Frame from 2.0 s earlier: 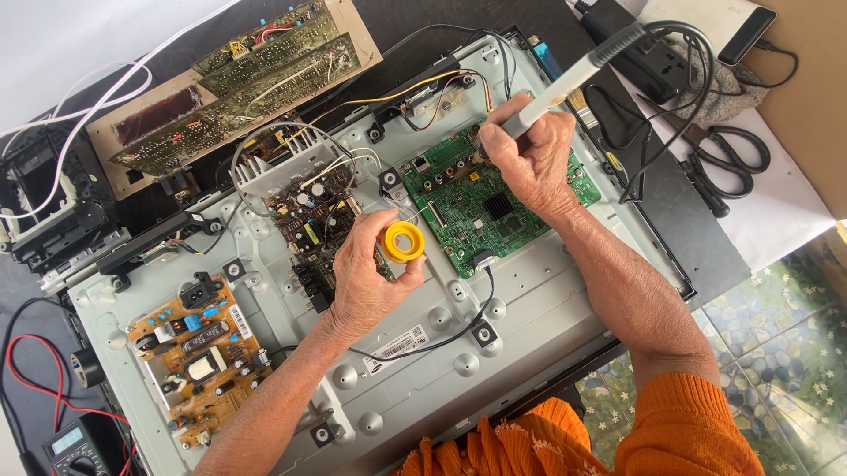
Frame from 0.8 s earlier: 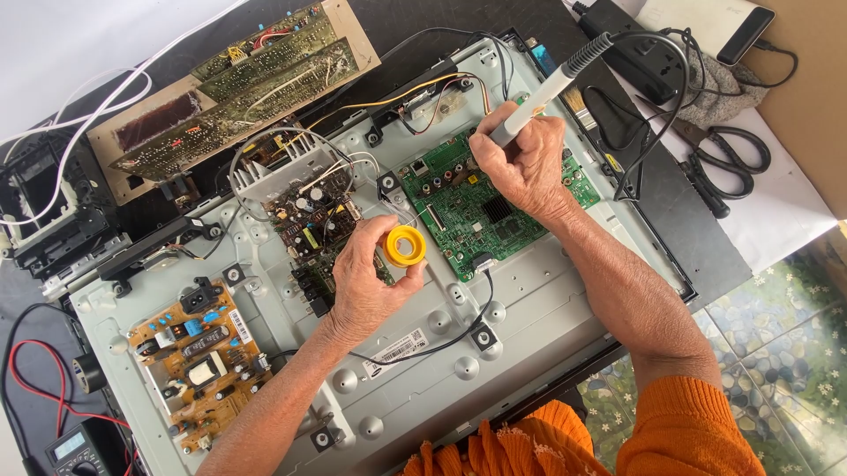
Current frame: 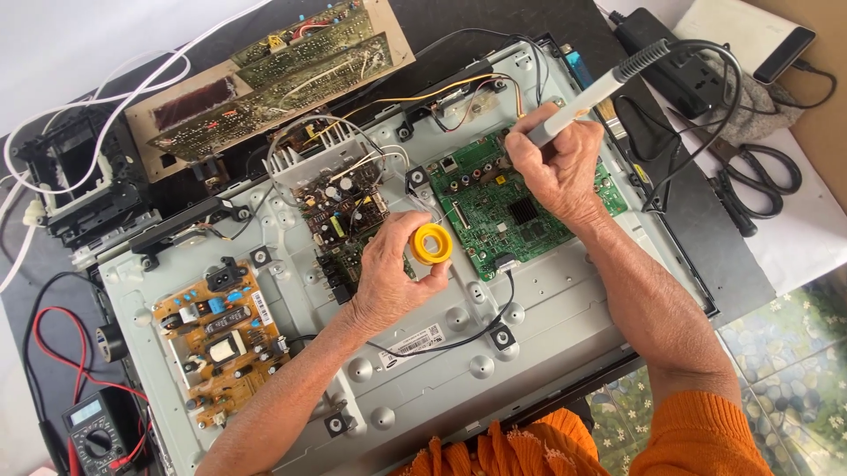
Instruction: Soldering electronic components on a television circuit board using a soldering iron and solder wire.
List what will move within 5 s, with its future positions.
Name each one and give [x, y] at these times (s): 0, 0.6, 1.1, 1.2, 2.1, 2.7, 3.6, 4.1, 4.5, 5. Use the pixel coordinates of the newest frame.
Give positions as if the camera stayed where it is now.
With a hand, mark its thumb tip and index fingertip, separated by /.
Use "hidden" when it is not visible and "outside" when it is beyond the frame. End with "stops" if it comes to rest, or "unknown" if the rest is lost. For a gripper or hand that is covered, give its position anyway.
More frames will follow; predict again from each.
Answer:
grey soldering iron: [576, 107] [572, 107] [577, 107] [578, 107] [565, 115] stops
left hand: [446, 258]/[429, 216] [447, 258]/[432, 220] [445, 254]/[429, 219] [446, 254]/[429, 219] [448, 252]/[430, 219] [443, 251]/[427, 222] [443, 257]/[422, 224] [440, 257]/[416, 227] [439, 258]/[417, 229] [437, 257]/[419, 236]
right hand: [511, 134]/[513, 142] [511, 136]/[516, 142] [517, 132]/[519, 138] [517, 132]/[518, 137] [512, 141]/[514, 149] [513, 140]/[514, 145] [521, 137]/[543, 160] [515, 134]/[531, 155] [520, 136]/[542, 162] [518, 135]/[531, 155]

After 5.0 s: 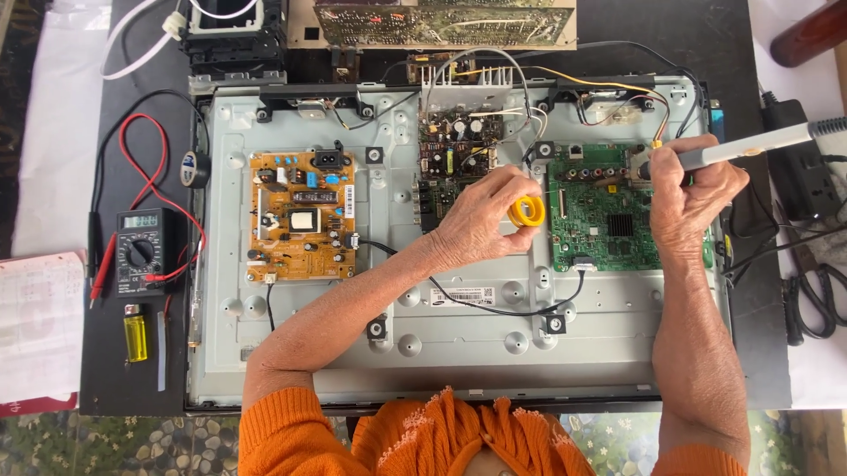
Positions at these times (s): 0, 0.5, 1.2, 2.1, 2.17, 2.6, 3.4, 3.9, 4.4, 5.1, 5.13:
grey soldering iron: [721, 152] [726, 152] [726, 152] [728, 153] [729, 153] [731, 152] [726, 162] [725, 160] [727, 157] [739, 153] [723, 155]
left hand: [532, 227]/[534, 198] [531, 228]/[537, 204] [536, 228]/[538, 208] [540, 229]/[546, 212] [540, 229]/[546, 211] [541, 225]/[546, 211] [537, 223]/[547, 205] [537, 226]/[546, 210] [540, 226]/[549, 212] [539, 228]/[555, 193] [539, 227]/[554, 193]
right hand: [664, 152]/[660, 176] [665, 149]/[656, 166] [665, 148]/[655, 165] [664, 148]/[657, 168] [665, 148]/[657, 166] [667, 149]/[657, 164] [663, 157]/[660, 163] [664, 153]/[664, 162] [666, 152]/[665, 163] [675, 159]/[657, 167] [667, 170]/[646, 174]

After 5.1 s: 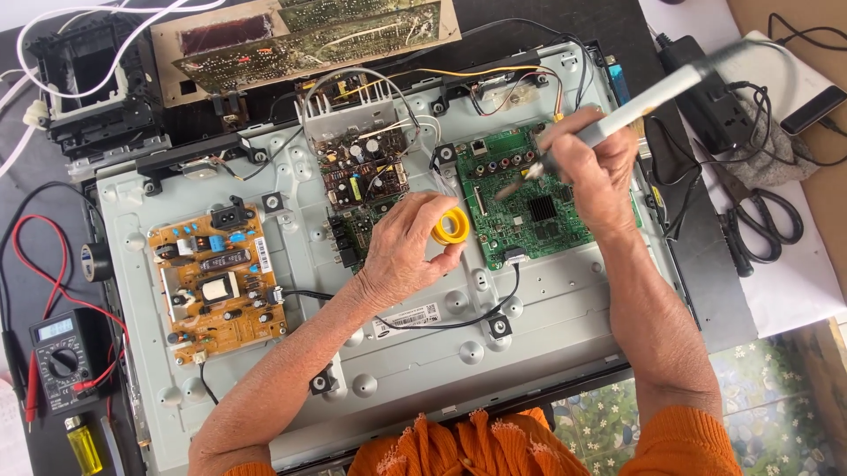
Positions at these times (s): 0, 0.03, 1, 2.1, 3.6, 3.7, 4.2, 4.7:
grey soldering iron: [615, 122] [600, 129] [627, 118] [612, 127] [593, 133] [600, 136] [605, 152] [615, 165]
left hand: [457, 237]/[457, 202] [457, 236]/[456, 202] [455, 237]/[457, 217] [455, 235]/[457, 219] [461, 233]/[450, 219] stops
right hand: [558, 142]/[547, 151] [551, 155]/[537, 162] [567, 123]/[567, 131] [547, 129]/[551, 138] [553, 134]/[561, 135] [553, 137]/[567, 146] [558, 145]/[557, 152] [556, 152]/[552, 144]

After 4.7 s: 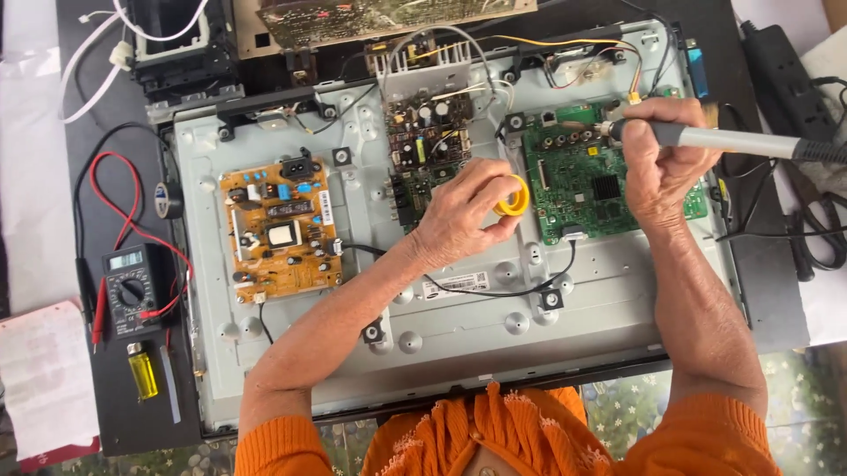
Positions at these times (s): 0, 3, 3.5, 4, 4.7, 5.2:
grey soldering iron: [701, 138] [570, 282] [555, 302] [580, 217] [678, 260] [809, 171]
yellow solder wire spool: [511, 196] [574, 224] [556, 241] [576, 135] [688, 181] [539, 158]
left hand: [519, 204]/[515, 188] [591, 258]/[562, 193] [574, 273]/[541, 214] [597, 164]/[558, 110] [701, 216]/[671, 148] [554, 175]/[540, 146]

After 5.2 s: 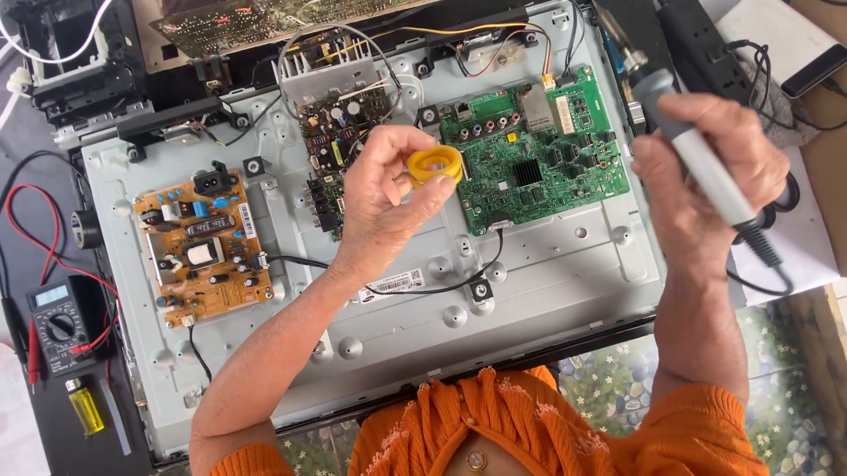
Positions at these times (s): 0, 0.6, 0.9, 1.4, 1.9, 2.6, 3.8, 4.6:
grey soldering iron: [693, 155] [617, 96] [633, 101] [628, 118] [596, 130] [593, 129] [587, 152] [589, 160]
yellow solder wire spool: [434, 165] [432, 171] [422, 175] [424, 178] [425, 178] [428, 182] stops
left hand: [450, 181]/[434, 153] [444, 187]/[436, 164] [433, 189]/[424, 169] [437, 196]/[423, 173] [441, 191]/[427, 170] [443, 197]/[430, 177] stops
right hand: [648, 134]/[673, 111] [588, 101]/[572, 82] [585, 108]/[581, 90] [584, 109]/[576, 116] [540, 125]/[543, 120] [535, 117]/[541, 115] [512, 120]/[524, 130] [520, 124]/[527, 139]

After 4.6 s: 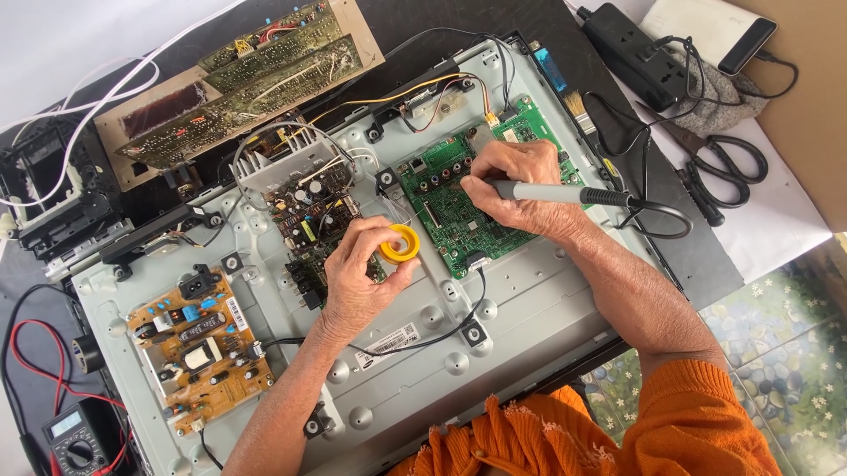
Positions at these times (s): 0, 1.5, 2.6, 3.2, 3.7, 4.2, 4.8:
grey soldering iron: [540, 192] [548, 196] [518, 195] [507, 152] [514, 137] [488, 177] [484, 169]
right hand: [467, 172]/[478, 184] [470, 173]/[488, 186] [454, 214]/[466, 189] [478, 162]/[483, 151] [503, 151]/[498, 117] [437, 191]/[448, 147] [437, 175]/[454, 144]

